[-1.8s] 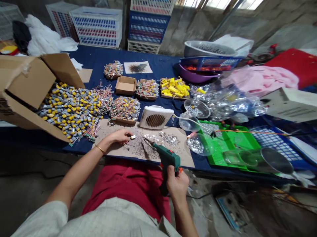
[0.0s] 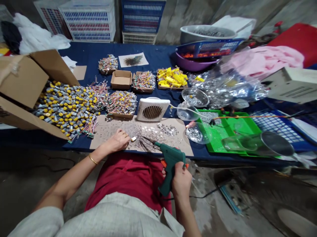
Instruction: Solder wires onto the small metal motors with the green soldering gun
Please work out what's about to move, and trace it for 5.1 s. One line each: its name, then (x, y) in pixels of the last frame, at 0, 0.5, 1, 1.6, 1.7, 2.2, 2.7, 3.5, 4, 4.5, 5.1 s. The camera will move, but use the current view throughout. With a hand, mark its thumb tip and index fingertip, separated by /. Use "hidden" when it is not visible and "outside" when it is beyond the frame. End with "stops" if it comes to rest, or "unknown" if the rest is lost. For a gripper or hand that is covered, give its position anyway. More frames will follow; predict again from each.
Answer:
green soldering gun: (171, 158) (170, 155) (164, 141) (165, 140) (165, 139) (165, 135) (164, 134) (172, 136) (161, 140) (171, 130) (166, 133)
small metal motor with yellow cap: (133, 139) (133, 139) (135, 138) (136, 137) (136, 137) (135, 136) (135, 137) (138, 133) stops
left hand: (127, 141)/(128, 142) (130, 139)/(131, 141) (133, 139)/(134, 140) (133, 137)/(134, 138) (133, 137)/(134, 138) (132, 137)/(134, 138) (132, 138)/(134, 139) (132, 139)/(133, 139) (133, 137)/(134, 138) (132, 137)/(133, 137) (135, 132)/(136, 134)
right hand: (178, 158)/(173, 172) (172, 156)/(173, 171) (166, 143)/(169, 157) (168, 141)/(170, 155) (167, 141)/(170, 155) (166, 137)/(170, 151) (165, 136)/(172, 145) (173, 138)/(175, 150) (160, 144)/(161, 145) (172, 131)/(175, 143) (167, 135)/(172, 146)

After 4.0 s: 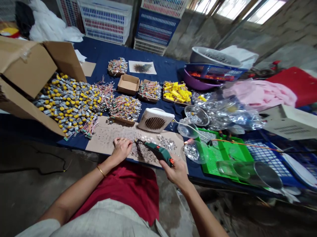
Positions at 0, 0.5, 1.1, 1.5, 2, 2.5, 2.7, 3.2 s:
green soldering gun: (161, 153) (172, 145) (167, 148) (166, 147) (162, 152) (176, 153) (180, 162) (180, 171)
left hand: (131, 144)/(132, 145) (131, 143)/(132, 144) (135, 139)/(135, 141) stops
right hand: (160, 158)/(160, 158) (174, 147)/(174, 159) (168, 150)/(171, 162) (166, 151)/(171, 162) (161, 158)/(161, 158) (179, 156)/(176, 168) (186, 163)/(177, 172) (187, 172)/(175, 177)

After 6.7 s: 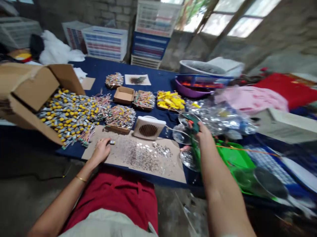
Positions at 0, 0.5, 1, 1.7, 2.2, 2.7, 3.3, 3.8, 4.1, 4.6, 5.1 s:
small metal motor with yellow cap: (112, 142) (115, 140) (118, 137) (118, 137) (118, 137) (118, 137) hidden hidden hidden hidden hidden
handful of yellow-capped metal motors: hidden hidden (67, 126) (68, 112) (66, 111) (82, 120) (107, 138) (109, 135) stops
left hand: (110, 144)/(111, 139) (120, 142)/(122, 140) (76, 128)/(72, 122) (67, 115)/(60, 113) (60, 112)/(60, 109) (78, 116)/(80, 115) (102, 134)/(104, 130) (118, 149)/(117, 146) (122, 154)/(122, 152) (127, 148)/(126, 147) (121, 152)/(123, 150)

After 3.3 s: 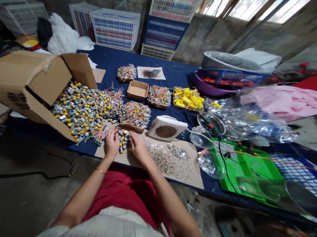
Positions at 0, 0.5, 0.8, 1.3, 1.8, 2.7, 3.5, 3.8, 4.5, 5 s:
left hand: (117, 134)/(119, 129) (133, 151)/(131, 147) (137, 156)/(137, 154) (142, 150)/(141, 149) (137, 154)/(137, 151) (142, 158)/(143, 156) (137, 149)/(136, 147) (136, 158)/(136, 155) (123, 151)/(123, 149) (133, 154)/(130, 151)
right hand: (131, 139)/(128, 132) (145, 144)/(139, 138) (143, 147)/(142, 146) (146, 147)/(145, 146) (144, 152)/(143, 150) (146, 152)/(144, 151) (143, 157)/(141, 154) (145, 158)/(143, 157) (141, 160)/(140, 156) (141, 162)/(140, 157)

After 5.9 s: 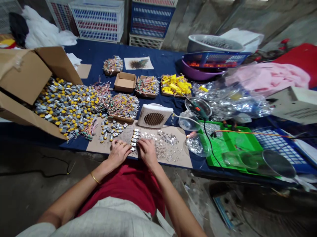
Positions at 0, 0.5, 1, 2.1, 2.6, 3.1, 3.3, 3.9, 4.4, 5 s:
left hand: (131, 150)/(132, 148) (123, 131)/(123, 128) (119, 132)/(120, 130) (117, 145)/(120, 140) (111, 138)/(114, 137) (112, 135)/(114, 133) (118, 144)/(119, 141) (117, 128)/(118, 128) (118, 139)/(117, 138) (122, 145)/(121, 139)
right hand: (139, 143)/(135, 140) (126, 126)/(124, 126) (125, 126)/(125, 127) (123, 132)/(124, 133) (121, 146)/(120, 146) (121, 139)/(120, 137) (124, 134)/(124, 133) (122, 143)/(123, 142) (121, 143)/(122, 142) (127, 126)/(126, 128)

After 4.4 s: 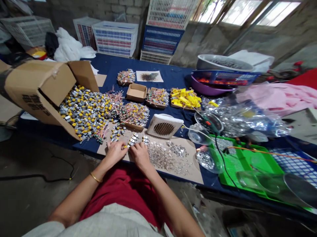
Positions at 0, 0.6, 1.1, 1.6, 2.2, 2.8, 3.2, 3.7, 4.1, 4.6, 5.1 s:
left hand: (128, 146)/(126, 145) (131, 153)/(130, 146) (119, 143)/(118, 142) (119, 141)/(120, 138) (117, 140)/(118, 138) (115, 141)/(118, 139) (122, 141)/(123, 140) (119, 149)/(121, 147) (121, 147)/(122, 143) (104, 145)/(105, 142) (114, 154)/(117, 152)
right hand: (130, 150)/(131, 150) (137, 135)/(136, 136) (131, 133)/(130, 134) (128, 133)/(128, 135) (124, 130)/(124, 129) (126, 139)/(126, 138) (126, 135)/(126, 135) (118, 133)/(119, 130) (129, 150)/(125, 145) (122, 153)/(119, 150) (123, 152)/(122, 150)

